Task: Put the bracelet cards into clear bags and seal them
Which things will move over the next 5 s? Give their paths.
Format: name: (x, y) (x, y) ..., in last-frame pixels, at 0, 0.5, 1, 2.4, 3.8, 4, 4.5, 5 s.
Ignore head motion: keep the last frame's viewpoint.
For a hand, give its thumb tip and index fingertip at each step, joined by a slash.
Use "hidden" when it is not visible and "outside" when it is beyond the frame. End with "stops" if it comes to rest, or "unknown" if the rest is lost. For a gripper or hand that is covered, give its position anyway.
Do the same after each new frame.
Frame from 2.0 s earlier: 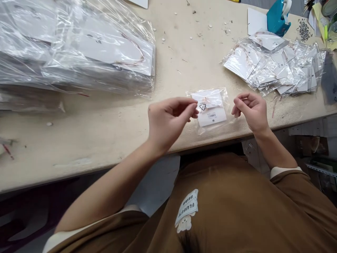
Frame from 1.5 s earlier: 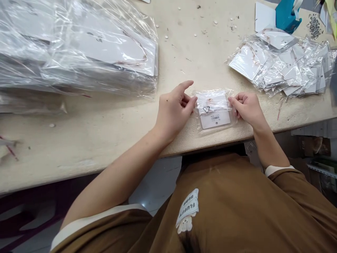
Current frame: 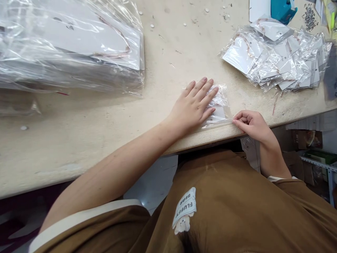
bracelet card in clear bag: (216, 107) (211, 108) (209, 108) (245, 63) hidden hidden hidden hidden
clear self-seal bag: hidden hidden hidden hidden (280, 82) outside (183, 67) (184, 67)
left hand: (215, 109)/(219, 88) (215, 109)/(219, 88) (212, 111)/(213, 88) (187, 113)/(189, 119) (258, 58)/(247, 73) unknown
right hand: (231, 122)/(234, 124) (200, 111)/(204, 83) (200, 113)/(207, 82) (287, 68)/(279, 61) outside outside/(283, 9) outside outside

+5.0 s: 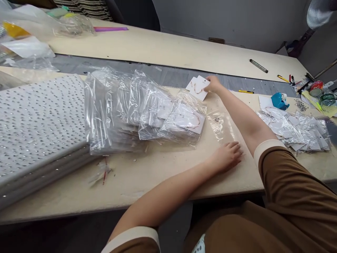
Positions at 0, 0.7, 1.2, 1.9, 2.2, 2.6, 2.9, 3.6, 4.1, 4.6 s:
clear self-seal bag: (222, 130) (226, 136) (226, 135) (225, 135) (225, 137) (232, 135) (249, 144) (242, 141) (231, 135) (230, 136)
white bracelet card: (199, 86) (264, 146) (253, 162) (247, 150) (243, 147) (248, 145) (255, 140) (237, 134) (228, 129) (228, 129)
left hand: (241, 161)/(241, 154) (241, 155)/(245, 150) (238, 147)/(239, 149) (235, 149)/(251, 141) (238, 147)/(247, 138) (245, 149)/(250, 137) (254, 140)/(260, 127) (249, 175)/(261, 152) (243, 163)/(251, 152) (244, 163)/(252, 152)
right hand: (200, 92)/(203, 82) (264, 151)/(270, 146) (259, 165)/(255, 160) (252, 150)/(248, 142) (248, 157)/(252, 146) (250, 150)/(251, 149) (270, 129)/(270, 124) (271, 167)/(274, 163) (247, 169)/(245, 169) (246, 170)/(245, 170)

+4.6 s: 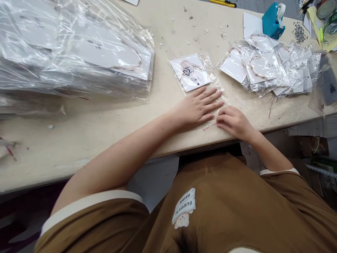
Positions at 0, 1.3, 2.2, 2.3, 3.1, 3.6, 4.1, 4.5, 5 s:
clear self-seal bag: (196, 83) (203, 97) (208, 124) (209, 124) (205, 105) stops
white bracelet card: (190, 72) (194, 80) (200, 105) (200, 105) (203, 108) (202, 108) (201, 107) (201, 108) (203, 107)
left hand: (215, 117)/(226, 104) (209, 146)/(214, 135) (205, 164)/(215, 163) (206, 164)/(216, 160) (187, 97)/(184, 85) (181, 102)/(175, 114) (192, 125)/(191, 127) (190, 130)/(184, 129) (206, 109)/(199, 86)
right hand: (217, 123)/(217, 124) (252, 155)/(254, 153) (242, 152)/(248, 145) (233, 151)/(238, 142) (218, 92)/(223, 85) (217, 95)/(222, 88) (226, 105)/(230, 99) (225, 113)/(231, 104) (198, 114)/(200, 89)

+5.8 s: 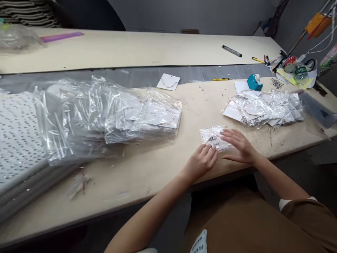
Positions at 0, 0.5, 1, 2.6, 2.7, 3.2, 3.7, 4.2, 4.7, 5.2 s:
clear self-seal bag: (215, 138) (253, 101) stops
white bracelet card: (213, 139) (253, 101) stops
white bracelet card: (168, 82) (168, 82) (168, 82) (166, 79) (171, 73) (268, 82) (253, 132) (234, 151) (234, 151) (236, 149)
clear self-seal bag: hidden hidden hidden (209, 128) (213, 129) (197, 98) (216, 127) (210, 125) (203, 122) (211, 121)
left hand: (216, 152)/(216, 153) (209, 129)/(210, 126) (208, 130)/(208, 132) (195, 125)/(199, 121) (193, 124)/(197, 119) (220, 126)/(226, 124) (226, 146)/(227, 141) (221, 138)/(222, 139) (222, 136)/(222, 134) (220, 155)/(226, 133)
right hand: (222, 155)/(218, 140) (282, 94)/(277, 97) (319, 122)/(313, 122) (170, 81)/(171, 73) (174, 75)/(176, 69) (270, 89)/(279, 88) (258, 139)/(264, 138) (244, 155)/(247, 158) (243, 156)/(247, 158) (244, 153)/(250, 152)

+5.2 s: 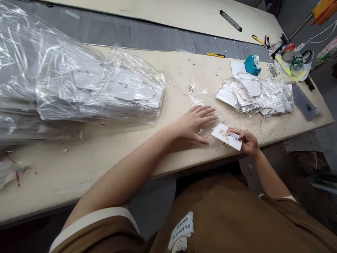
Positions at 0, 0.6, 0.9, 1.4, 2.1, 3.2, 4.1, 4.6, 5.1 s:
white bracelet card: (227, 136) (251, 119) (252, 119) (240, 115) (228, 118) (255, 112) (234, 133) (235, 131) (229, 135)
clear self-seal bag: (201, 104) (201, 110) (200, 105) (207, 106) (205, 104) (204, 104) (200, 109) (194, 110) (199, 110)
left hand: (209, 142)/(217, 120) (213, 136)/(214, 128) (211, 115)/(209, 120) (215, 118)/(216, 118) (215, 126)/(221, 115) (210, 119)/(219, 107) (218, 131)/(227, 125) (218, 127)/(221, 124) (217, 130)/(224, 120)
right hand: (235, 141)/(240, 140) (252, 126)/(255, 121) (253, 127)/(255, 122) (243, 120)/(247, 114) (236, 121)/(237, 118) (259, 116)/(264, 108) (245, 137)/(242, 132) (242, 142)/(245, 133) (241, 141)/(239, 132)

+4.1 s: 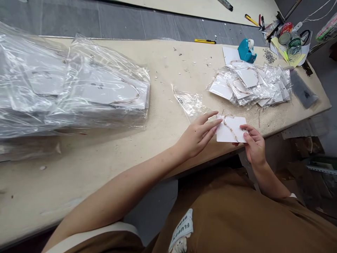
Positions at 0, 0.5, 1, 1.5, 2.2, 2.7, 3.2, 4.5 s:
white bracelet card: (232, 129) (233, 126) (226, 132) (224, 123) (210, 92) (184, 50) (182, 67) (194, 85)
clear self-seal bag: (193, 107) (186, 108) (191, 108) (195, 104) (207, 104) (192, 77) (184, 76) (189, 57)
left hand: (215, 129)/(224, 121) (214, 125)/(217, 121) (214, 128)/(220, 116) (223, 141)/(226, 117) (203, 101)/(208, 93) (171, 35)/(180, 34) unknown
right hand: (243, 132)/(240, 127) (241, 138)/(243, 128) (240, 137)/(236, 128) (226, 141)/(230, 123) (230, 108)/(241, 81) (202, 42)/(203, 27) (202, 71)/(209, 72) (217, 14)/(211, 31)

